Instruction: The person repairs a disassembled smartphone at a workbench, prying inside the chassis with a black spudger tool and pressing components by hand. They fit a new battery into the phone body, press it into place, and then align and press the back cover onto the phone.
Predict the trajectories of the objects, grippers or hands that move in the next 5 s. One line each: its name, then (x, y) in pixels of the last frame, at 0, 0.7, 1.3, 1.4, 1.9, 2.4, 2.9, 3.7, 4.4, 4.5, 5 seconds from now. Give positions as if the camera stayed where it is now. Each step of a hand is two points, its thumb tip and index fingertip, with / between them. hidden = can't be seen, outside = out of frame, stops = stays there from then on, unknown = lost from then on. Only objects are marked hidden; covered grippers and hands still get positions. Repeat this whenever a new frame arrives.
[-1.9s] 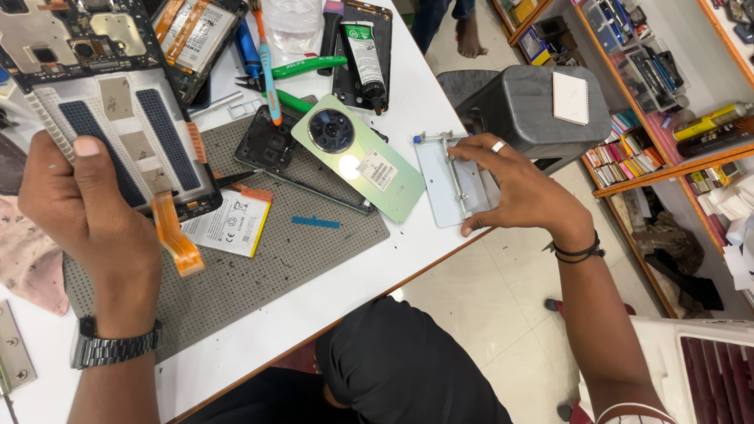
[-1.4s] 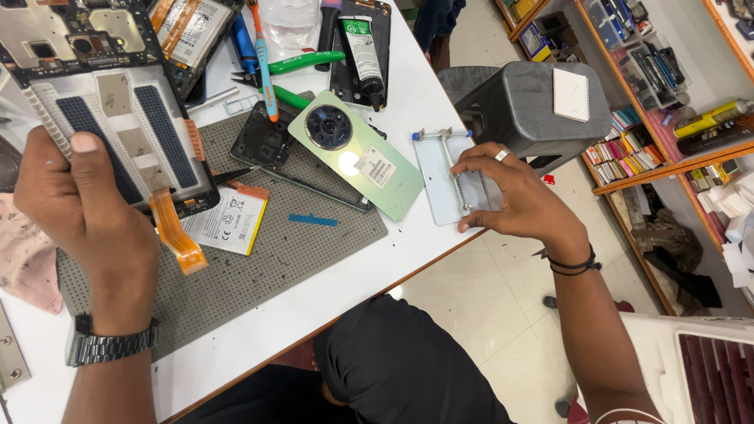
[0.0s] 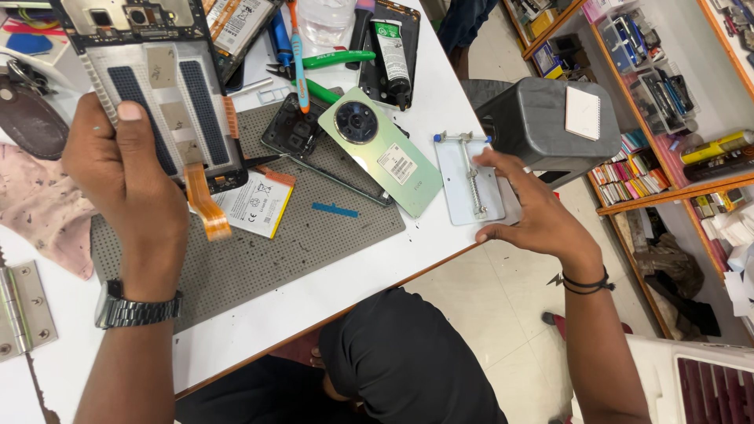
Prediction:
disassembled smartphone chassis: (155, 73) (165, 65) (190, 67) (193, 66) (162, 67) (162, 66) (197, 71) (201, 78) (242, 95) (245, 96) (260, 121)
left hand: (128, 108)/(153, 125) (136, 104)/(161, 100) (152, 97)/(176, 98) (155, 97)/(182, 100) (136, 99)/(167, 105) (134, 98)/(167, 107) (163, 111)/(181, 99) (197, 116)/(188, 105) (224, 132)/(211, 112) (233, 136)/(213, 115) (256, 153)/(224, 137)
right hand: (475, 238)/(481, 160) (318, 93)/(326, 39) (235, 106)/(236, 62) (235, 106)/(235, 62) (236, 159)/(234, 78) (225, 162)/(237, 91) (216, 139)/(242, 59) (229, 113)/(248, 69) (260, 88)/(282, 76) (263, 91)/(287, 79) (278, 118)/(308, 108)

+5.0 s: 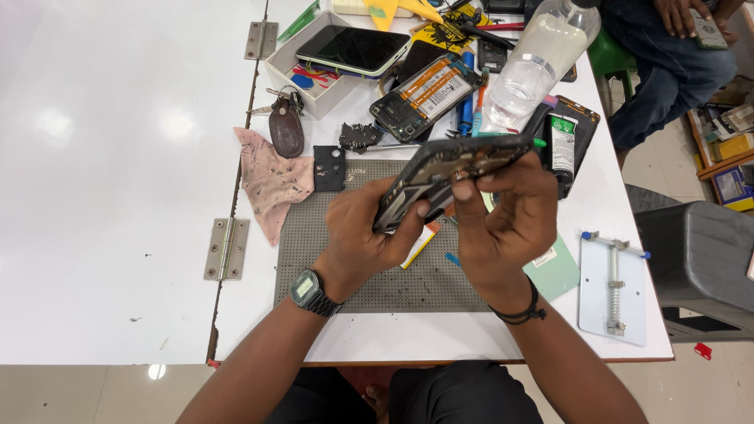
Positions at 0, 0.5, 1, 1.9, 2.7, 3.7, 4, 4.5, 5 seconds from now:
disassembled smartphone chassis: (442, 179) (451, 197) (453, 218) (457, 218) (454, 223) (453, 275) (457, 259) (459, 187) (459, 183)
left hand: (425, 203)/(407, 182) (427, 217)/(407, 198) (425, 229)/(407, 207) (430, 227)/(413, 208) (427, 229)/(410, 212) (426, 276)/(409, 235) (428, 249)/(413, 228) (436, 217)/(419, 191) (438, 217)/(419, 190)
right hand: (459, 182)/(489, 181) (452, 205)/(478, 209) (451, 227)/(457, 239) (453, 229)/(487, 225) (452, 229)/(544, 204) (478, 301)/(540, 246) (477, 276)/(525, 224) (476, 198)/(507, 163) (476, 192)/(507, 165)

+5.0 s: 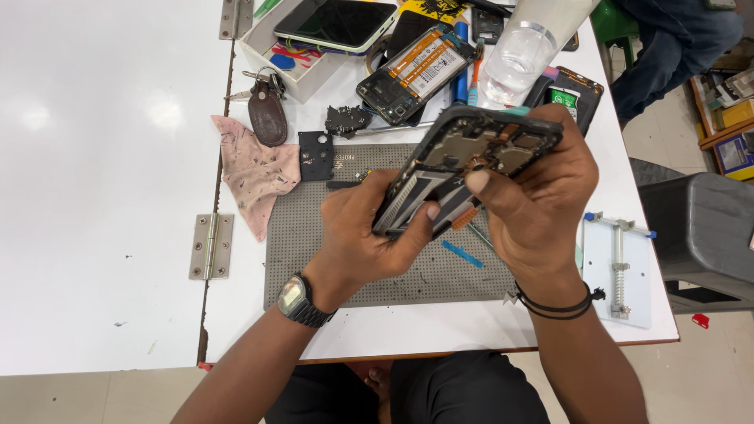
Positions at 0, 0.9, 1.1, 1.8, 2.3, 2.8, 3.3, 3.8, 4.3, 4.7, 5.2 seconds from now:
disassembled smartphone chassis: (455, 167) (452, 163) (451, 163) (448, 157) (448, 157) (449, 164) (447, 165) (452, 166) (448, 163) (448, 156) (464, 136)
left hand: (432, 205)/(412, 176) (432, 200)/(412, 175) (432, 198)/(411, 174) (427, 191)/(407, 167) (428, 192)/(408, 168) (427, 196)/(409, 174) (428, 194)/(410, 173) (430, 195)/(411, 173) (427, 192)/(408, 171) (427, 189)/(407, 163) (427, 167)/(405, 131)
right hand: (473, 177)/(506, 146) (470, 179)/(478, 150) (471, 180)/(479, 155) (470, 168)/(473, 150) (468, 166)/(474, 140) (467, 174)/(472, 150) (465, 167)/(477, 146) (472, 169)/(479, 150) (462, 168)/(471, 148) (468, 161)/(471, 142) (481, 138)/(478, 132)

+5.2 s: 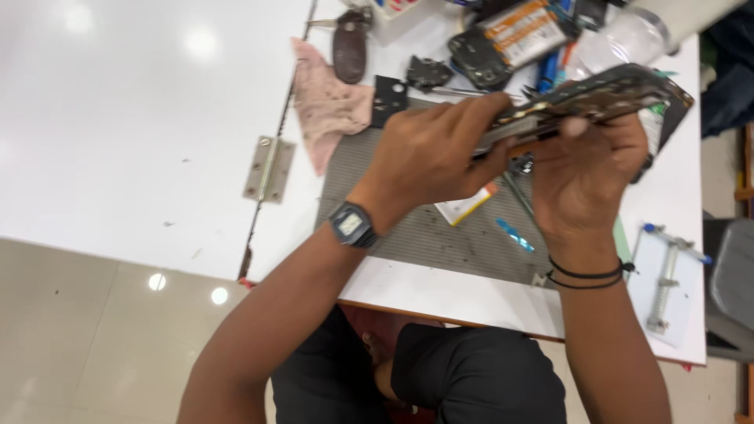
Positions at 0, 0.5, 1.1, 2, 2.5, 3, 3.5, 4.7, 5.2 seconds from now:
disassembled smartphone chassis: (560, 113) (557, 106) (536, 120) (529, 123) (528, 123) (528, 121) (529, 128) (537, 127) (496, 85)
left hand: (509, 138)/(500, 94) (514, 136)/(502, 94) (501, 147)/(486, 111) (501, 149)/(486, 114) (499, 149)/(481, 116) (502, 149)/(488, 114) (504, 156)/(487, 123) (507, 158)/(489, 129) (459, 98)/(457, 102)
right hand: (578, 118)/(573, 112) (579, 110)/(577, 101) (550, 116)/(561, 102) (555, 128)/(559, 109) (551, 125)/(555, 106) (550, 123)/(552, 104) (546, 129)/(554, 113) (553, 120)/(560, 106) (462, 162)/(491, 98)

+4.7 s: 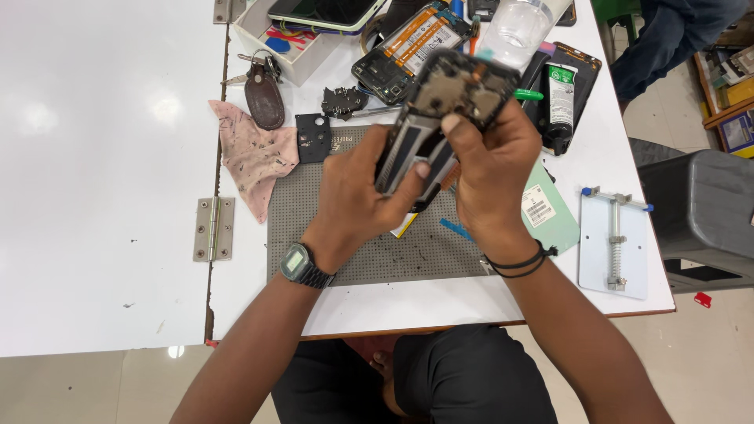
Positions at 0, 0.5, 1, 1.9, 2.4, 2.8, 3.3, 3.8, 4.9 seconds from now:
disassembled smartphone chassis: (441, 125) (394, 96) (402, 97) (432, 117) (430, 124) (433, 124) (448, 122) (439, 131) (433, 137)
left hand: (421, 160)/(400, 138) (358, 118)/(365, 119) (371, 127)/(370, 120) (419, 147)/(390, 140) (421, 149)/(389, 153) (424, 150)/(391, 156) (434, 175)/(412, 144) (438, 163)/(409, 153) (430, 160)/(417, 139)
right hand: (451, 116)/(457, 101) (387, 173)/(397, 108) (398, 148)/(400, 127) (437, 119)/(437, 109) (438, 122)/(439, 110) (442, 123)/(441, 112) (459, 116)/(457, 107) (449, 127)/(450, 119) (442, 139)/(441, 126)

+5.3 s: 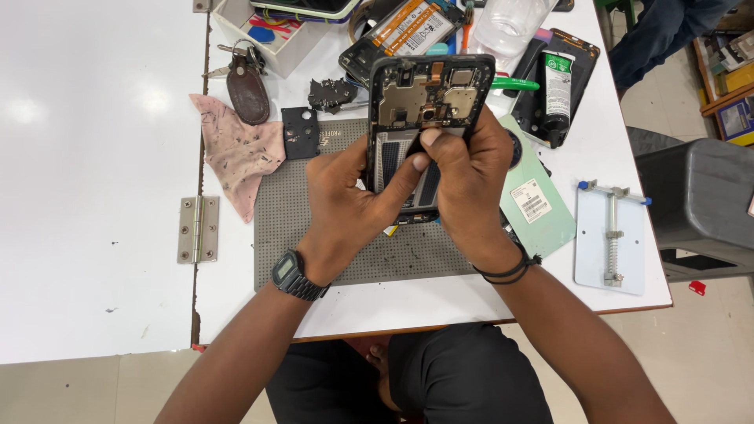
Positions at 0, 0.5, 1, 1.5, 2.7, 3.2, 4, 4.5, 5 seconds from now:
disassembled smartphone chassis: (423, 135) (429, 136) (425, 132) (413, 125) (425, 132) (411, 125) (359, 99) (360, 97) (366, 106)
left hand: (422, 158)/(408, 139) (426, 163)/(412, 140) (421, 160)/(412, 140) (416, 153)/(408, 138) (420, 162)/(409, 143) (414, 153)/(405, 139) (367, 116)/(366, 127) (380, 126)/(367, 123) (371, 119)/(372, 131)
right hand: (438, 133)/(431, 127) (444, 134)/(436, 127) (437, 131)/(432, 120) (433, 127)/(424, 107) (440, 132)/(434, 122) (434, 124)/(420, 108) (377, 144)/(389, 101) (381, 139)/(392, 100) (382, 157)/(394, 120)

